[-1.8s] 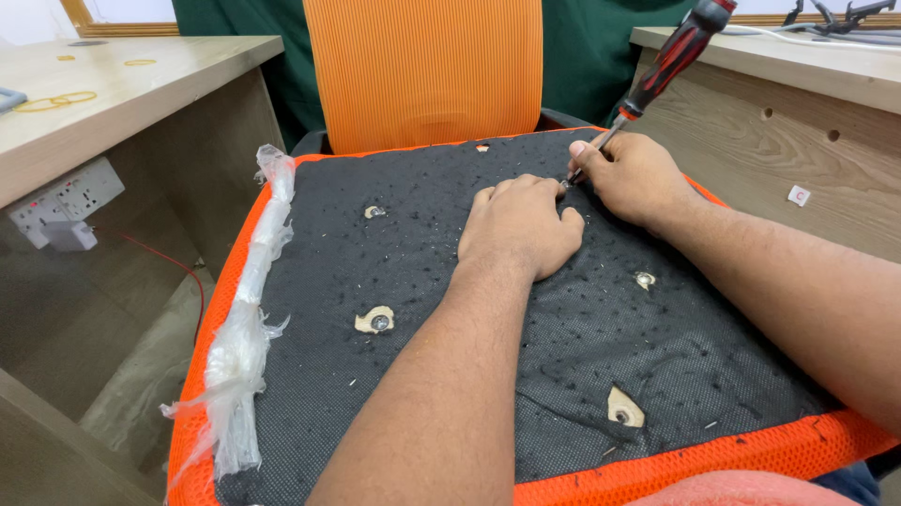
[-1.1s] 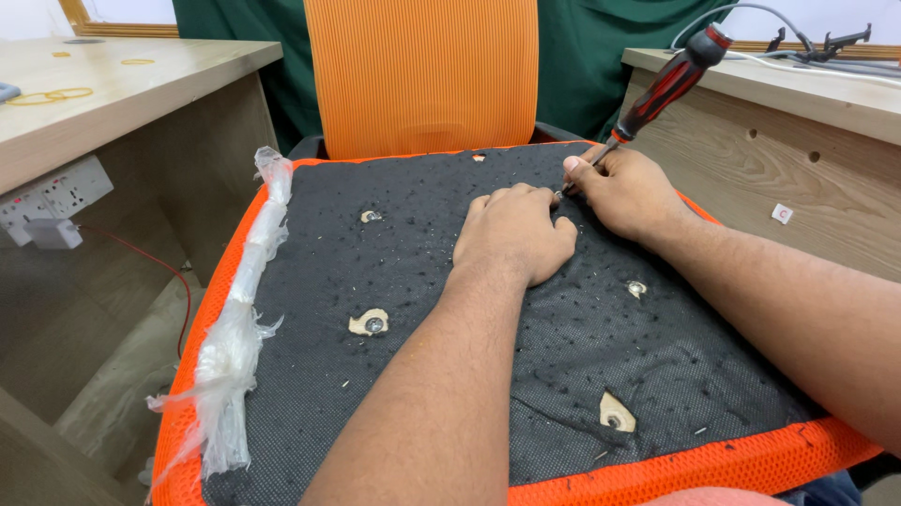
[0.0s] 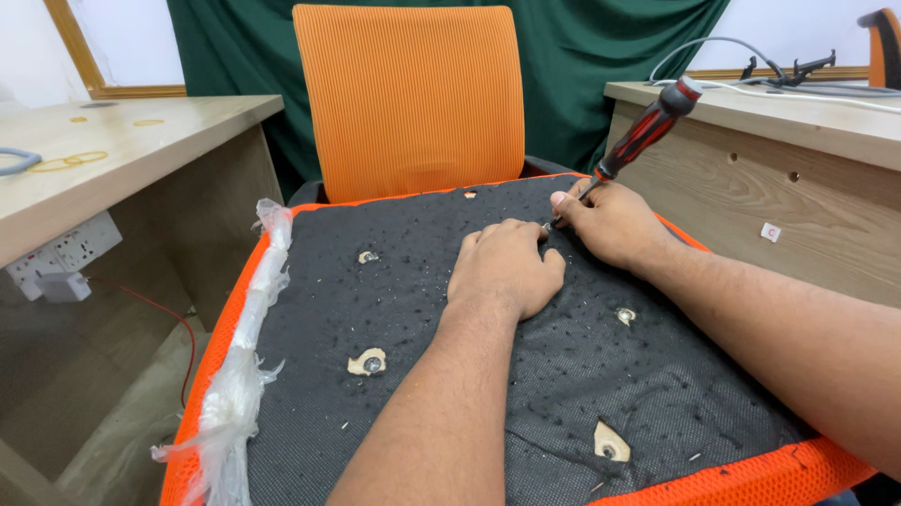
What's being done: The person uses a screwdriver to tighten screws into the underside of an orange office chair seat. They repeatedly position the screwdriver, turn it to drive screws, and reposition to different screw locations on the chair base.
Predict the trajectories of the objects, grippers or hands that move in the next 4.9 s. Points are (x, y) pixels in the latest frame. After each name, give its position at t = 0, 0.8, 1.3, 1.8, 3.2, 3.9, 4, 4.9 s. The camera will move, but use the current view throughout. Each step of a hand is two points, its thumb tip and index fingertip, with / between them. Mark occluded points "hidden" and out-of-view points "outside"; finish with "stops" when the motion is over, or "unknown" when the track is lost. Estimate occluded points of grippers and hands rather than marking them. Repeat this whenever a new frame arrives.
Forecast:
red and black screwdriver: (625, 149) (624, 179) (559, 172) (458, 216) (473, 226) (485, 240) (488, 238) (575, 112)
left hand: (553, 253)/(539, 233) (552, 254)/(540, 233) (534, 233)/(502, 186) (529, 251)/(513, 226) (477, 226)/(450, 203) (505, 280)/(506, 260) (501, 288)/(508, 264) (506, 281)/(520, 256)
right hand: (558, 198)/(565, 217) (557, 195)/(555, 220) (551, 209)/(554, 216) (555, 235)/(556, 227) (498, 276)/(496, 271) (538, 231)/(530, 232) (540, 230)/(529, 228) (578, 157)/(565, 161)

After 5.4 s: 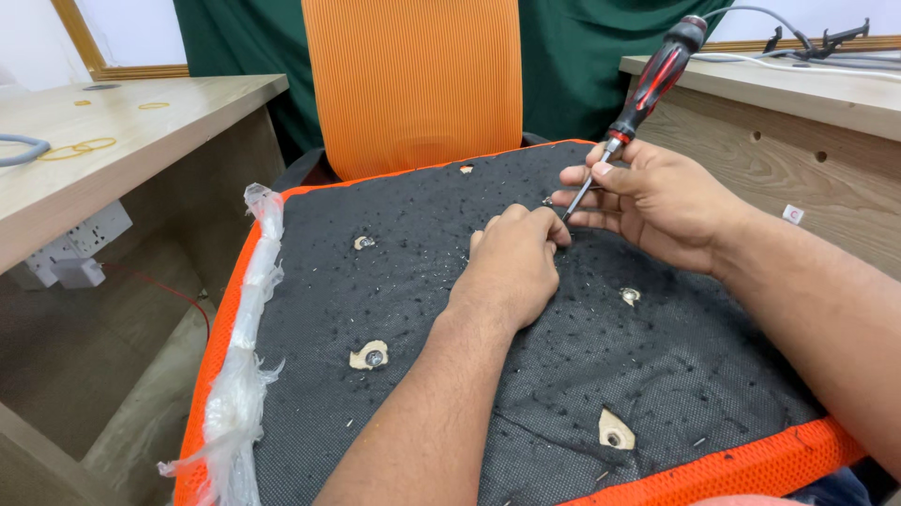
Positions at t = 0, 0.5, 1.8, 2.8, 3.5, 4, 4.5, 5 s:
red and black screwdriver: (636, 108) (688, 131) (663, 143) (675, 157) (682, 154) (664, 149) (691, 149) (694, 157)
left hand: (551, 244)/(562, 245) (612, 253)/(617, 240) (645, 289)/(610, 290) (671, 306)/(621, 299) (648, 303)/(623, 295) (659, 303)/(633, 291) (664, 294)/(645, 282) (679, 309)/(639, 299)
right hand: (600, 164)/(591, 165) (656, 196)/(645, 196) (657, 197)/(639, 194) (727, 107)/(654, 159) (761, 78)/(663, 164) (737, 46)/(661, 162) (776, 30)/(700, 155) (779, 12)/(700, 149)

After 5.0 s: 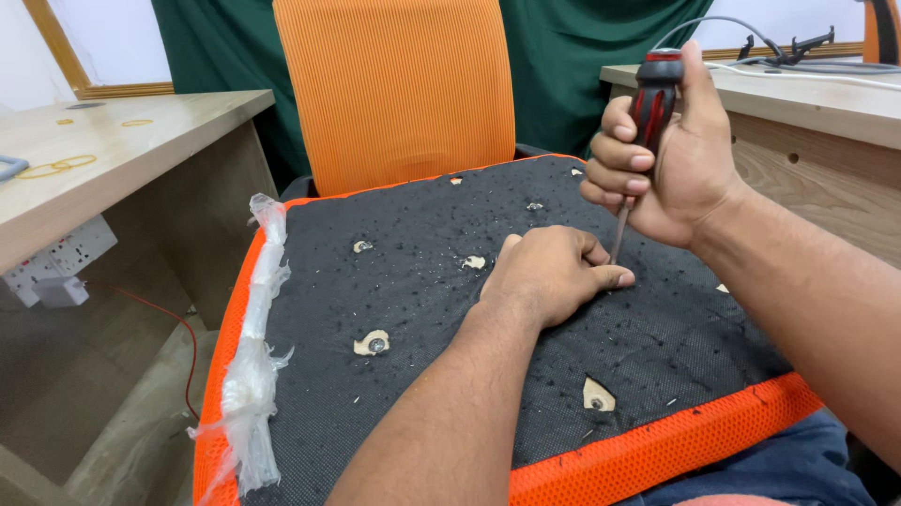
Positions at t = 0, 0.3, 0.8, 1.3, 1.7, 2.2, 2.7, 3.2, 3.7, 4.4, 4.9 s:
red and black screwdriver: (642, 148) (631, 147) (649, 144) (652, 141) (631, 142) (613, 141) (605, 158) (626, 152) (624, 152) (622, 148) (637, 148)
left hand: (638, 285)/(606, 279) (636, 285)/(593, 286) (635, 280)/(609, 274) (628, 284)/(610, 272) (625, 281)/(609, 274) (628, 281)/(590, 282) (623, 289)/(591, 281) (563, 281)/(508, 245) (568, 281)/(515, 243) (560, 280)/(513, 242) (557, 281)/(512, 246)
right hand: (702, 22)/(645, 140) (669, 29)/(627, 144) outside/(648, 107) outside/(660, 102) (696, 40)/(631, 143) (604, 164)/(581, 145) (604, 218)/(584, 182) (613, 231)/(594, 225) (608, 238)/(591, 233) (616, 227)/(591, 223) (617, 223)/(596, 222)

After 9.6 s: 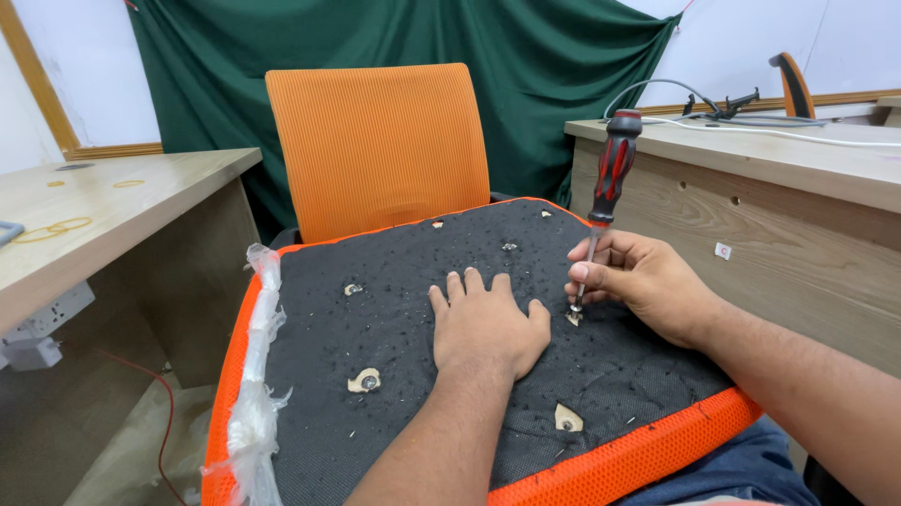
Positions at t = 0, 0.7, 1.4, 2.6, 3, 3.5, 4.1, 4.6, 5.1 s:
red and black screwdriver: (607, 197) (568, 189) (569, 194) (572, 198) (584, 199) (552, 206) (667, 234) (558, 265) (565, 282)
left hand: (533, 304)/(493, 278) (541, 286)/(504, 261) (543, 287)/(501, 259) (532, 297)/(501, 271) (534, 297)/(501, 271) (531, 294)/(505, 270) (536, 299)/(511, 270) (587, 310)/(571, 314) (588, 319)/(562, 315)
right hand: (583, 269)/(575, 261) (566, 260)/(558, 254) (566, 266)/(557, 258) (576, 270)/(554, 258) (573, 272)/(560, 275) (568, 270)/(555, 282) (593, 244)/(580, 258) (567, 263)/(559, 262) (566, 266)/(568, 260)

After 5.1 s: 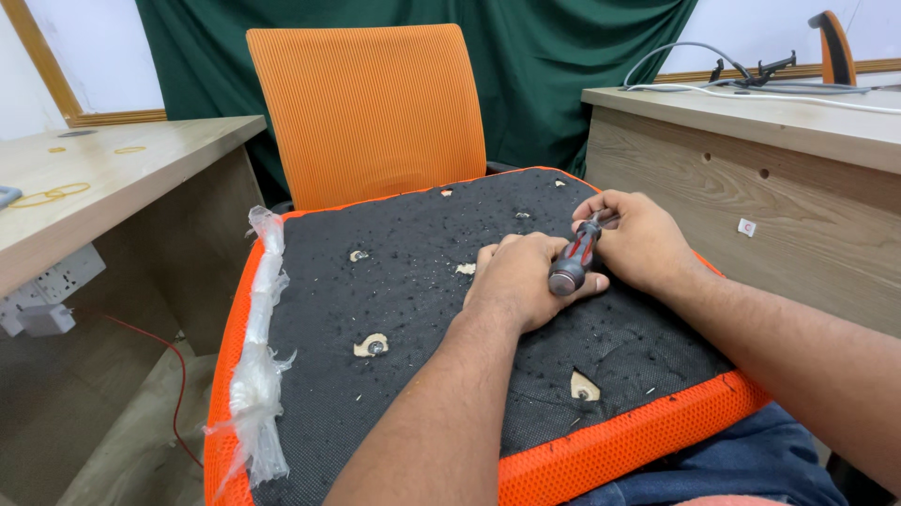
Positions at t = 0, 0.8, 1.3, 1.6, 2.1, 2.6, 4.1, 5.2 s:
red and black screwdriver: (580, 250) (619, 161) (621, 149) (601, 162) (634, 159) (653, 151) (622, 151) (610, 154)
left hand: (607, 286)/(578, 282) (612, 284)/(583, 280) (611, 281)/(604, 277) (628, 291)/(573, 293) (611, 282)/(591, 277) (631, 285)/(575, 282) (607, 283)/(584, 283) (611, 279)/(583, 277)
right hand: (582, 232)/(584, 226) (616, 183)/(610, 217) (633, 179)/(612, 188) (600, 203)/(588, 200) (608, 203)/(603, 195) (624, 186)/(619, 190) (611, 205)/(599, 187) (608, 210)/(587, 211)

